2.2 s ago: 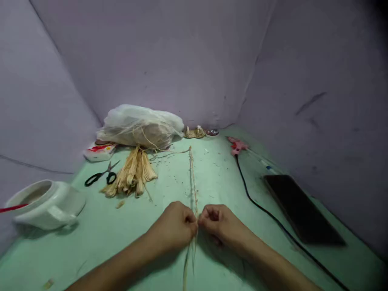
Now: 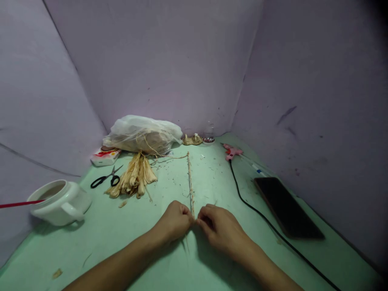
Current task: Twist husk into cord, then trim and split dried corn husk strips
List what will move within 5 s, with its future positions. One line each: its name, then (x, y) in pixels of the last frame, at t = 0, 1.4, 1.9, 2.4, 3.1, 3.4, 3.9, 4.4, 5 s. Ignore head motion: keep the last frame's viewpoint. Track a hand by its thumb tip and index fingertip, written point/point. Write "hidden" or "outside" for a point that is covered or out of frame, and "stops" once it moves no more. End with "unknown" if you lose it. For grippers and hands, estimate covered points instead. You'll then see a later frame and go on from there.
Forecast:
twisted corn husk cord: (191, 186) (189, 164) (189, 163) (194, 166) (190, 164) (186, 158) (193, 164) (179, 150) (182, 156)
right hand: (200, 221)/(200, 226) (187, 154)/(187, 155) (182, 151)/(183, 151) (190, 147)/(191, 146) (184, 151)/(182, 148) (181, 152)/(182, 149) (185, 149)/(189, 147) (189, 153)/(184, 158) (187, 157)/(185, 158)

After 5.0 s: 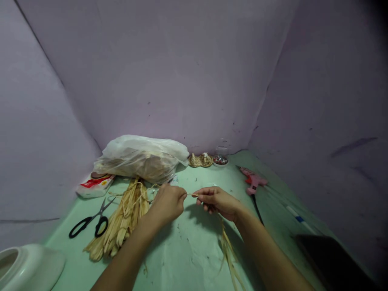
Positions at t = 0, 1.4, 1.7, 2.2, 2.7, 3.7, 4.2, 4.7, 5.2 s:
left hand: (186, 194)/(188, 196) (187, 197)/(189, 199) (189, 200)/(194, 201) (189, 195)/(190, 198) (188, 190)/(188, 196) (186, 192)/(190, 193) (188, 194)/(190, 197) (187, 188)/(188, 191) (191, 200)/(195, 200)
right hand: (197, 198)/(194, 197) (192, 195)/(192, 198) (192, 204)/(193, 205) (189, 198)/(193, 197) (188, 195)/(190, 194) (187, 193)/(189, 192) (191, 195)/(191, 194) (189, 191)/(189, 193) (195, 179)/(198, 183)

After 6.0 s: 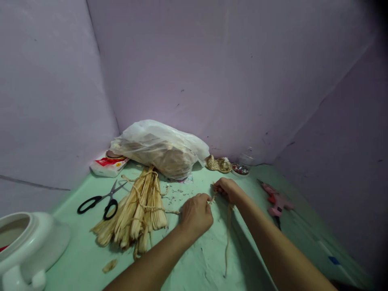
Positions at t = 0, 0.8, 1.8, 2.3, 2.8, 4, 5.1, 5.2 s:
left hand: (208, 207)/(212, 202) (206, 226)/(207, 221) (192, 192)/(193, 189) (199, 207)/(198, 201) (187, 172)/(189, 172) (219, 208)/(218, 211) (218, 209)/(218, 216) (219, 210)/(217, 216)
right hand: (213, 184)/(215, 185) (217, 188)/(215, 190) (224, 204)/(220, 202) (221, 210)/(221, 207) (221, 213)/(224, 205) (222, 218)/(223, 209) (218, 202)/(217, 198) (218, 202)/(218, 198)

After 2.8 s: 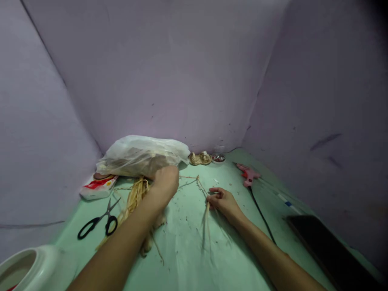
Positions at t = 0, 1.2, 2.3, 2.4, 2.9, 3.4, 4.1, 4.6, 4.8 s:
left hand: (171, 173)/(174, 172) (204, 194)/(204, 197) (204, 195)/(204, 200) (204, 195)/(203, 200) (202, 196)/(201, 200) (201, 192)/(201, 198) (204, 198)/(205, 199) stops
right hand: (207, 198)/(209, 191) (207, 200)/(208, 194) (203, 189)/(202, 186) (203, 190)/(203, 186) (202, 193)/(203, 194) stops

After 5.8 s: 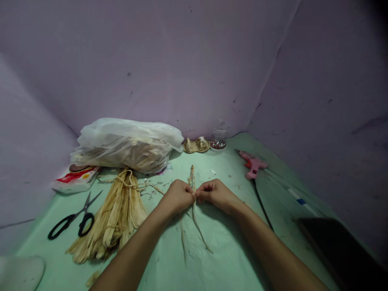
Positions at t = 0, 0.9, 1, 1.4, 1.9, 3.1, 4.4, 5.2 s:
left hand: (193, 199)/(195, 202) (193, 197)/(194, 191) (196, 198)/(198, 191) (198, 197)/(196, 201) (196, 200)/(195, 202) (197, 200)/(198, 202) (194, 199)/(191, 208) unknown
right hand: (195, 196)/(197, 199) (197, 193)/(201, 197) (196, 193)/(200, 198) (197, 199)/(199, 203) (203, 198)/(200, 200) (197, 199)/(194, 201) (200, 201)/(204, 204) (199, 202)/(204, 206)

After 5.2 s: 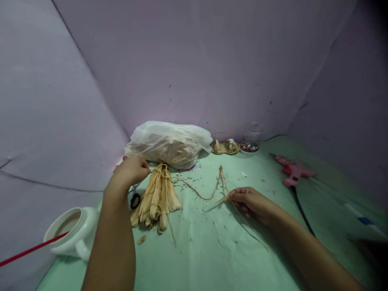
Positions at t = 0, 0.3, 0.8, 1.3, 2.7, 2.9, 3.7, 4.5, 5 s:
thin dried corn husk strip: (172, 231) (172, 231) (174, 238) (205, 213) (223, 200) (223, 200) (224, 200) (205, 218) (207, 220)

